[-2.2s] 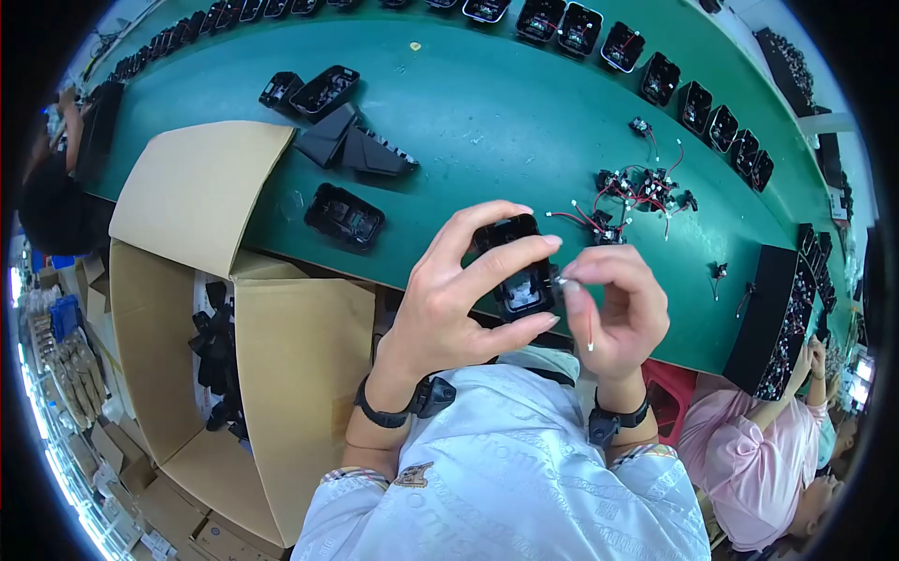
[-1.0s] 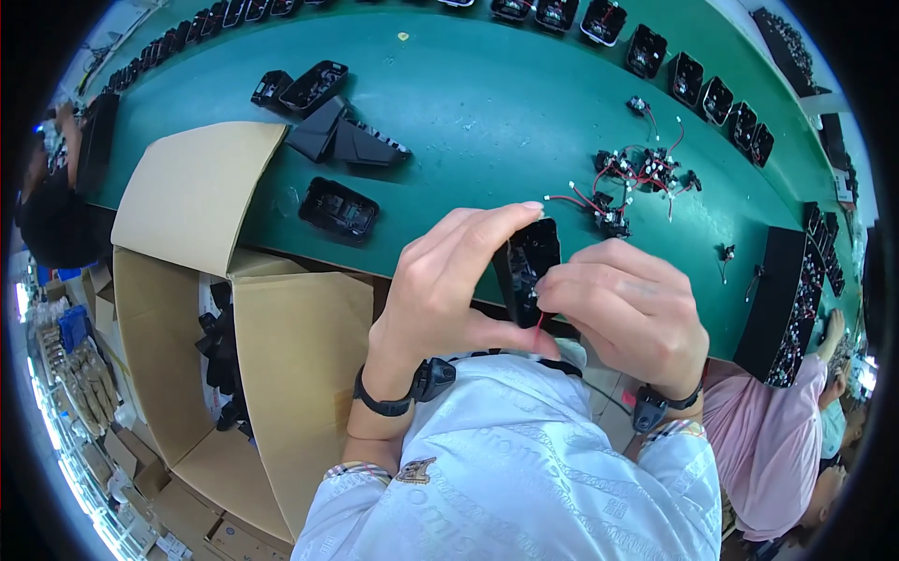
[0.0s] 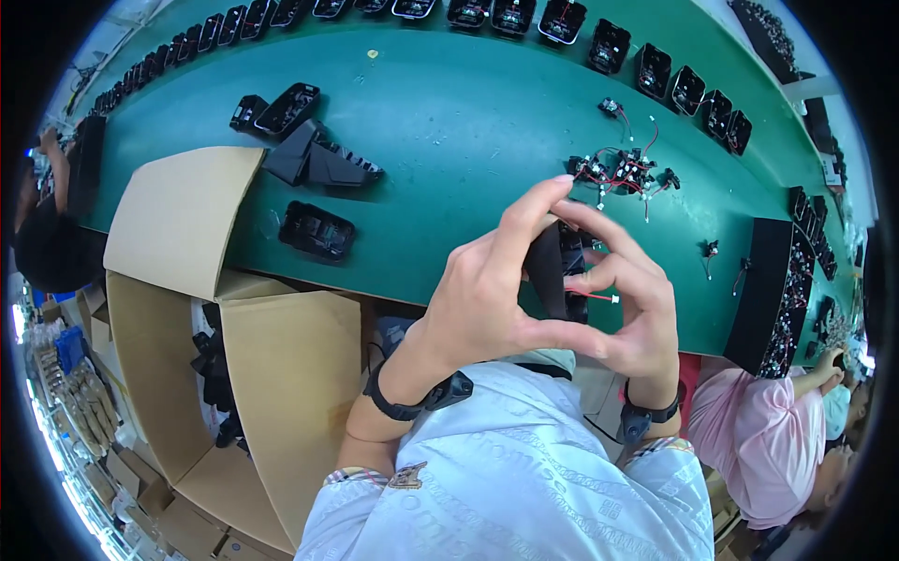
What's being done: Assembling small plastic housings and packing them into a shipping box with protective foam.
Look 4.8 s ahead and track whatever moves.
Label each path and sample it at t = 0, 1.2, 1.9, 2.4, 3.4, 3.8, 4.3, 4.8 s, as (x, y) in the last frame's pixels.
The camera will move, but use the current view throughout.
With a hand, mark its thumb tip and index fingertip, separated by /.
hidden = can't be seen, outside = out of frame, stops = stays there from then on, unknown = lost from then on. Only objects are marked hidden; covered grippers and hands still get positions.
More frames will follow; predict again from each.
black plastic housing: (556, 273) (579, 257) (569, 279) (540, 277) (562, 237) (549, 232) (563, 233) (747, 140)
left hand: (598, 363)/(553, 172) (579, 307)/(591, 242) (567, 335)/(580, 266) (569, 346)/(567, 268) (585, 307)/(561, 241) (574, 297)/(555, 239) (557, 267)/(565, 253) (538, 248)/(541, 204)
right hand: (555, 335)/(569, 288) (632, 267)/(576, 226) (605, 305)/(581, 288) (609, 306)/(599, 319) (596, 292)/(593, 257) (603, 293)/(584, 262) (605, 289)/(582, 262) (740, 174)/(748, 166)

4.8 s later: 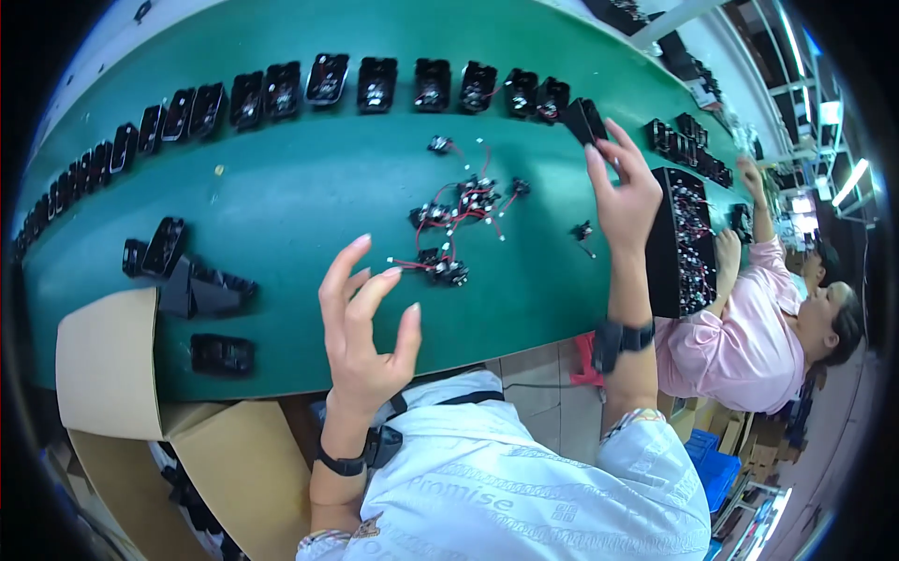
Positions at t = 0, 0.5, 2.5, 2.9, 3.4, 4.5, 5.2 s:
black plastic housing: (584, 122) (590, 108) (539, 104) stops
black plastic housing: (222, 355) (222, 355) (222, 355) (222, 355) (222, 355) (343, 346) (337, 373)
small circuit board with red wire: hidden hidden (412, 342) (402, 352) (394, 354) (383, 355) (351, 384)
left hand: (407, 306)/(390, 271) (406, 300)/(395, 268) (410, 362)/(395, 331) (407, 355)/(380, 343) (396, 359)/(374, 340) (386, 365)/(321, 279) (403, 398)/(300, 311)
right hand: (593, 153)/(600, 140) (584, 124)/(605, 115) (414, 354)/(426, 331) (418, 346)/(425, 332) (412, 349)/(400, 334) (404, 351)/(392, 342) (385, 396)/(358, 373)

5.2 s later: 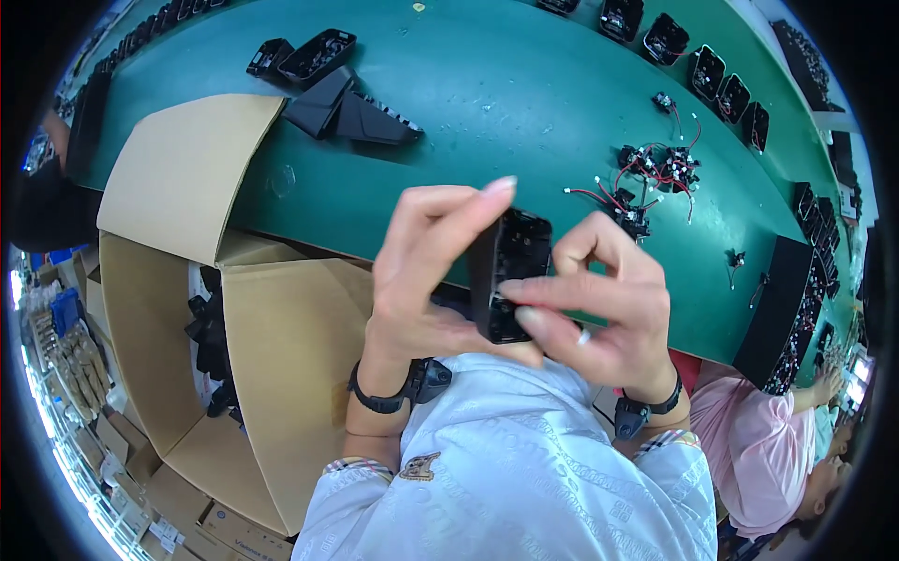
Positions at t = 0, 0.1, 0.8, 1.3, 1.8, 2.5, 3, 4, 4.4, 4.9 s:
black plastic housing: (511, 275) (501, 267) (586, 243) (808, 155) (761, 137) (759, 116) stops
black plastic housing: (377, 121) (377, 121) (377, 121) (377, 121) (377, 121) (443, 158) (440, 147) stops
small circuit board with red wire: (663, 102) (663, 102) (663, 102) (663, 102) (663, 102) (663, 102) (656, 117) (558, 227) (561, 276) (551, 280)
left hand: (551, 336)/(503, 180) (549, 330)/(492, 182) (595, 303)/(599, 204) (445, 183)/(420, 124) (405, 164)/(399, 128) (461, 186)/(435, 145) (477, 187)/(444, 108) (557, 247)/(556, 220) (557, 261)/(550, 215) (561, 242)/(551, 216)
right hand: (531, 324)/(520, 286) (534, 339)/(520, 292) (614, 298)/(598, 272) (790, 186)/(802, 184) (757, 161)/(767, 149) (731, 163)/(731, 141) (660, 145)/(662, 111) (630, 270)/(626, 242) (570, 299)/(567, 254) (547, 298)/(568, 262)

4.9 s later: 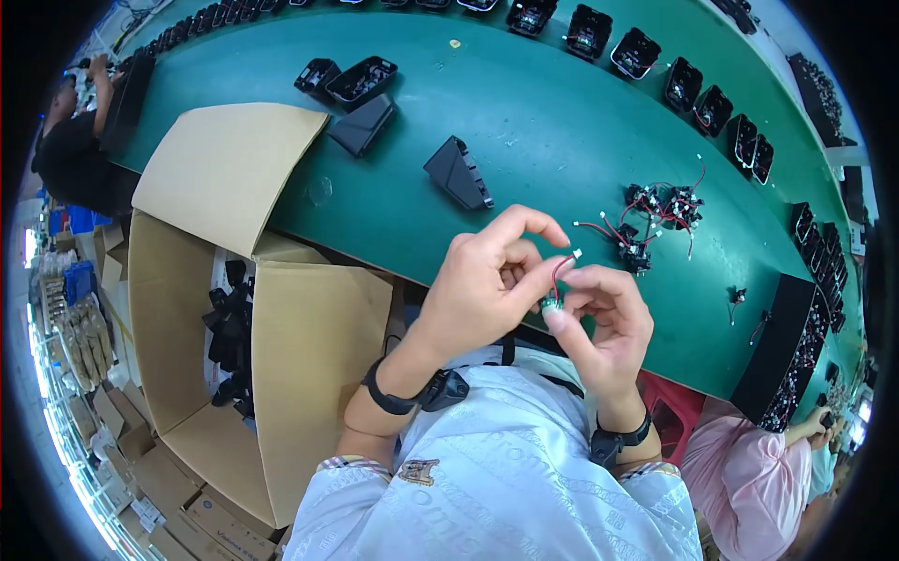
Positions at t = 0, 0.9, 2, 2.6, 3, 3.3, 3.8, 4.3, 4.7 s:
black plastic housing: (458, 174) (529, 259) (521, 261) (572, 277) (574, 270) (584, 283) (555, 259) (564, 274) (562, 291)
small circuit board with red wire: (552, 302) (593, 289) (515, 281) hidden hidden hidden hidden hidden hidden
left hand: (562, 267)/(555, 244) (536, 320)/(518, 189) (537, 317)/(519, 199) (578, 310)/(597, 210) (583, 311)/(571, 214) (600, 324)/(589, 222) (575, 289)/(555, 198) (588, 301)/(563, 221) (584, 322)/(573, 236)
right hand: (547, 318)/(568, 286) (589, 291)/(611, 287) (528, 290)/(537, 278) (571, 334)/(580, 296) (610, 306)/(592, 299) (624, 319)/(603, 302) (600, 272)/(578, 290) (608, 279)/(584, 293) (601, 306)/(573, 301)

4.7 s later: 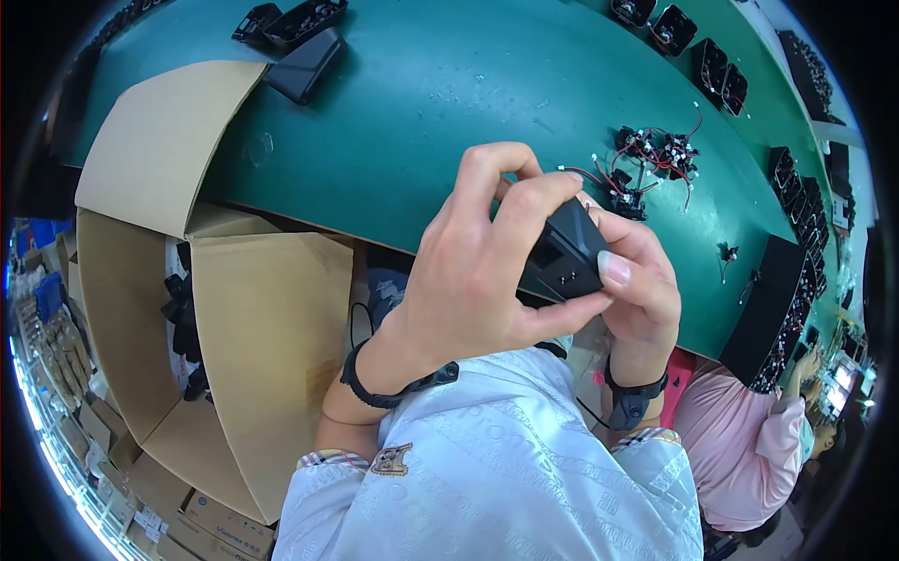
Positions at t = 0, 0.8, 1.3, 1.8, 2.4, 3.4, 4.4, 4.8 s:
black plastic housing: (565, 250) (553, 249) (546, 246) (551, 253) (516, 274) (577, 237) (567, 244) (530, 268)
left hand: (580, 284)/(572, 182) (564, 283)/(572, 184) (559, 286)/(576, 200) (562, 312)/(556, 175) (526, 372)/(532, 196) (571, 279)/(573, 167) (564, 301)/(570, 177) (500, 362)/(554, 202)
right hand: (608, 267)/(570, 259) (577, 281)/(572, 195) (574, 282)/(563, 221) (577, 298)/(566, 269) (539, 315)/(552, 291) (613, 289)/(591, 268) (587, 297)/(569, 261) (534, 307)/(542, 280)

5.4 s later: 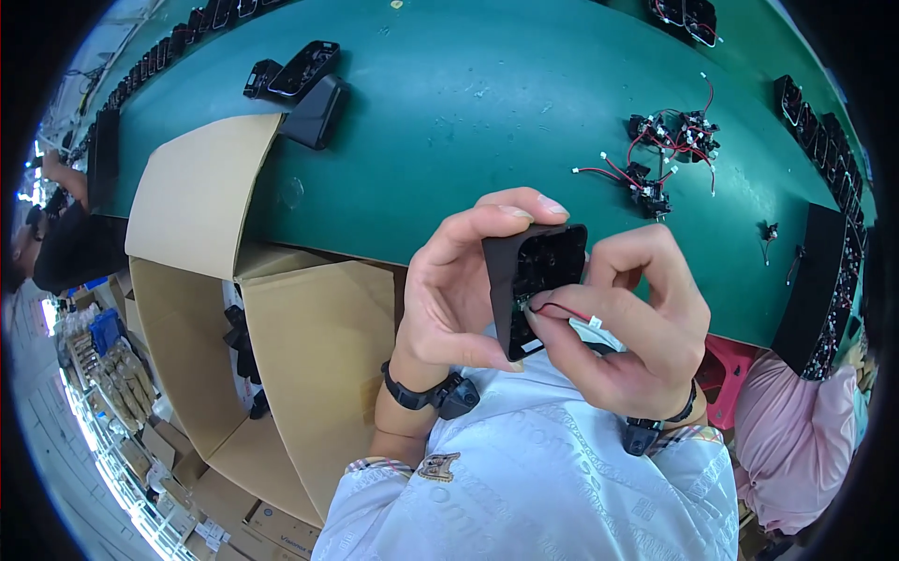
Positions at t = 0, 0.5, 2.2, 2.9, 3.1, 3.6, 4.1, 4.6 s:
black plastic housing: (532, 285) (571, 258) (599, 315) (630, 302) (672, 325) (706, 33) (699, 13) (699, 13)
black plastic housing: (313, 112) (313, 112) (313, 112) (313, 112) (313, 112) (313, 112) (329, 103) (468, 145)
black plastic housing: (303, 69) (303, 69) (303, 69) (303, 69) (303, 69) (303, 69) (309, 64) (506, 101)
left hand: (512, 391)/(521, 216) (591, 348)/(578, 182) (626, 362)/(583, 252) (639, 373)/(631, 248) (646, 392)/(682, 258) (339, 103)/(289, 65) (356, 88)/(317, 54) (511, 129)/(481, 53)
right hand: (557, 311)/(556, 298) (585, 299)/(597, 277) (598, 323)/(608, 299) (628, 292)/(584, 206) (636, 288)/(594, 252) (702, 35)/(703, 28) (753, 57)/(754, 28) (697, 157)/(700, 126)

